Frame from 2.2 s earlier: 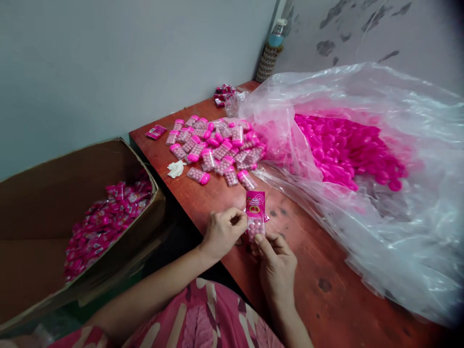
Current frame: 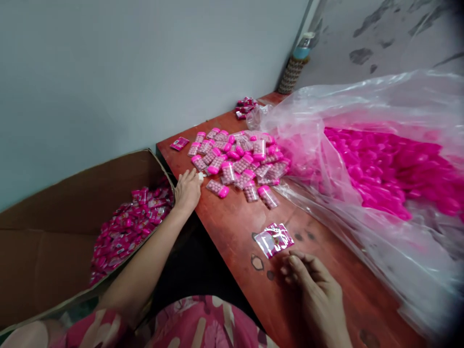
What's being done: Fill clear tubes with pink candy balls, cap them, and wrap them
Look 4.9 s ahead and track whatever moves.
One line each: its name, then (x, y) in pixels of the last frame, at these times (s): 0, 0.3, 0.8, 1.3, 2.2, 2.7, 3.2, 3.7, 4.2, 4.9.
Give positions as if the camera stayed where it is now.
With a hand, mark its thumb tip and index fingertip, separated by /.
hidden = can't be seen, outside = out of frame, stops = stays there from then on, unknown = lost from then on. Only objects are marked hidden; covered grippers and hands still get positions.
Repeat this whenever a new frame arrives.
clear candy tube with pink cap: (268, 196) (268, 196) (268, 196) (268, 196) (279, 245) (275, 246) (277, 243) (303, 241) (310, 234) (282, 256)
pink printed wrapper sleeve: (273, 240) (273, 240) (281, 238) (276, 240) (248, 214) (256, 217) (257, 217) (261, 222) (276, 236) (269, 225)
left hand: (200, 178)/(201, 174) (251, 221)/(254, 206) (277, 243)/(283, 237) (283, 247)/(276, 258) (249, 212)/(249, 216) (261, 215)/(259, 221) (259, 214)/(259, 219) (266, 224)/(262, 233) (279, 232)/(276, 239) (268, 220)/(268, 226)
right hand: (290, 258)/(289, 255) (300, 256)/(298, 254) (307, 251)/(307, 243) (283, 234)/(280, 222) (278, 251)/(273, 253) (273, 252)/(269, 249) (277, 250)/(270, 248) (297, 246)/(290, 243) (295, 238)/(296, 236) (278, 263)/(271, 260)

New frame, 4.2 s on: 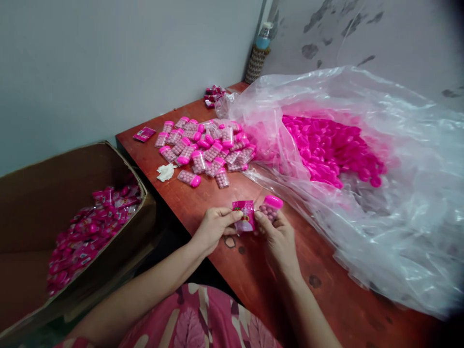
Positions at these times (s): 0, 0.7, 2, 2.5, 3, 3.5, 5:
clear candy tube with pink cap: (270, 209) (248, 231) (244, 226) (243, 229) (238, 235) (236, 232) hidden
pink printed wrapper sleeve: (244, 216) (237, 207) (241, 207) (239, 210) (239, 213) (237, 209) hidden
left hand: (245, 211)/(243, 218) (236, 202)/(237, 208) (245, 217)/(244, 227) (244, 223)/(243, 232) (240, 226)/(241, 243) (240, 223)/(237, 239) (236, 225)/(241, 209)
right hand: (259, 214)/(260, 213) (244, 238)/(240, 237) (241, 234)/(239, 240) (238, 237)/(238, 245) (241, 236)/(236, 248) (241, 233)/(233, 242) (258, 230)/(255, 221)

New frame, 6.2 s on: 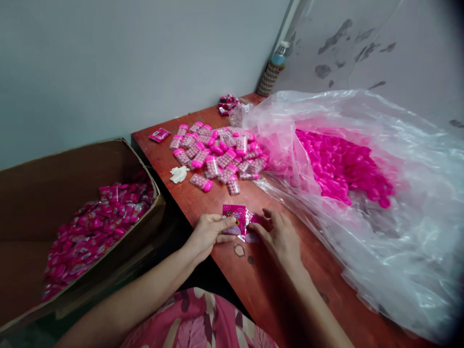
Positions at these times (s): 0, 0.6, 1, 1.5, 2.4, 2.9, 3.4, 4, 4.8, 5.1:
clear candy tube with pink cap: (233, 185) (233, 185) (236, 183) (238, 224) (242, 221) (244, 220) (241, 220) hidden hidden hidden
pink printed wrapper sleeve: (233, 219) (226, 217) (219, 209) (225, 200) (236, 197) (242, 203) (236, 208) hidden hidden hidden
pink printed wrapper sleeve: hidden hidden hidden hidden hidden hidden hidden (251, 224) (238, 221) (225, 212)
left hand: (239, 217)/(238, 223) (228, 213)/(229, 224) (221, 206)/(220, 212) (223, 196)/(224, 199) (243, 206)/(240, 208) (249, 214)/(248, 221) (245, 220)/(244, 228) (252, 236)/(252, 217) (240, 218)/(239, 225) (225, 210)/(223, 217)
right hand: (254, 220)/(262, 211) (247, 206)/(251, 201) (237, 188)/(241, 188) (237, 230)/(234, 238) (239, 227)/(236, 234) (242, 226)/(238, 233) (243, 227)/(243, 225) (277, 227)/(275, 230) (244, 198)/(245, 200) (223, 176)/(237, 179)

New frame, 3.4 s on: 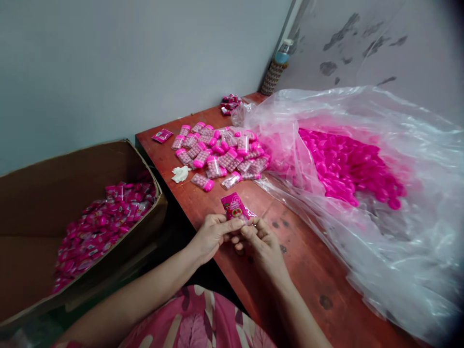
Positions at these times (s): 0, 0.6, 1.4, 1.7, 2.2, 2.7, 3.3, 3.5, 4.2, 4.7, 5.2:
clear candy tube with pink cap: (231, 180) (231, 180) (231, 180) (230, 177) (247, 195) (245, 220) (240, 219) (240, 220) (240, 222) (158, 175) hidden
pink printed wrapper sleeve: hidden (251, 225) (237, 221) (224, 212) (214, 197) (229, 201) (231, 199) (233, 198) (236, 203) (149, 181) hidden
left hand: (244, 220)/(243, 228) (252, 237)/(252, 218) (239, 218)/(238, 225) (224, 210)/(222, 217) (213, 194)/(214, 198) (225, 197)/(227, 200) (231, 196)/(231, 200) (236, 198)/(236, 203) (247, 214)/(245, 220) (197, 195)/(201, 186) (254, 233)/(258, 225)
right hand: (241, 227)/(242, 225) (277, 228)/(275, 231) (244, 198)/(245, 200) (224, 177)/(238, 179) (247, 197)/(246, 204) (246, 225)/(243, 231) (240, 223)/(238, 224) (240, 224)/(235, 225) (247, 233)/(247, 224) (274, 218)/(272, 221) (276, 227)/(276, 224)

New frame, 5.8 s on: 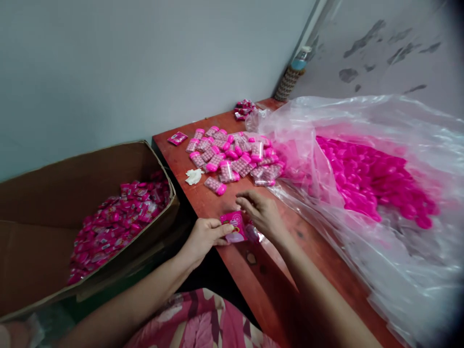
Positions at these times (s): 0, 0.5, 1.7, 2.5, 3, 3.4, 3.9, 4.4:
clear candy tube with pink cap: (215, 186) hidden (252, 224) (251, 221) hidden hidden hidden hidden
pink printed wrapper sleeve: (233, 226) (204, 211) (243, 201) (248, 205) (205, 200) (166, 196) hidden hidden
left hand: (237, 225)/(235, 232) (205, 211)/(205, 215) (243, 201)/(243, 206) (259, 216)/(257, 222) unknown
right hand: (238, 199)/(234, 198) (220, 193)/(208, 191) (257, 230)/(254, 229) (260, 232)/(259, 230) unknown

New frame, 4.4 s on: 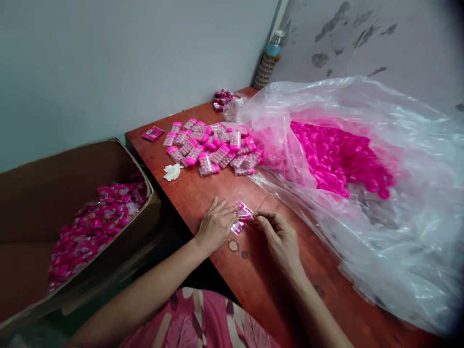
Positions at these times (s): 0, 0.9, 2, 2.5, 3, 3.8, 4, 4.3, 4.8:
clear candy tube with pink cap: hidden hidden (254, 188) (229, 209) (229, 211) (228, 209) hidden hidden hidden
pink printed wrapper sleeve: (243, 214) (237, 217) (210, 190) (220, 189) (222, 187) (227, 199) hidden hidden hidden
left hand: (237, 218)/(243, 216) (236, 212)/(234, 222) (205, 188)/(204, 189) (216, 186)/(216, 191) (224, 192)/(225, 200) (233, 208)/(235, 217) unknown
right hand: (260, 219)/(258, 216) (240, 179)/(240, 177) (251, 191)/(254, 201) (232, 212)/(230, 220) (230, 214)/(228, 219) (235, 216)/(236, 212) (235, 208)/(238, 207) (264, 211)/(263, 215) (257, 218)/(255, 220)

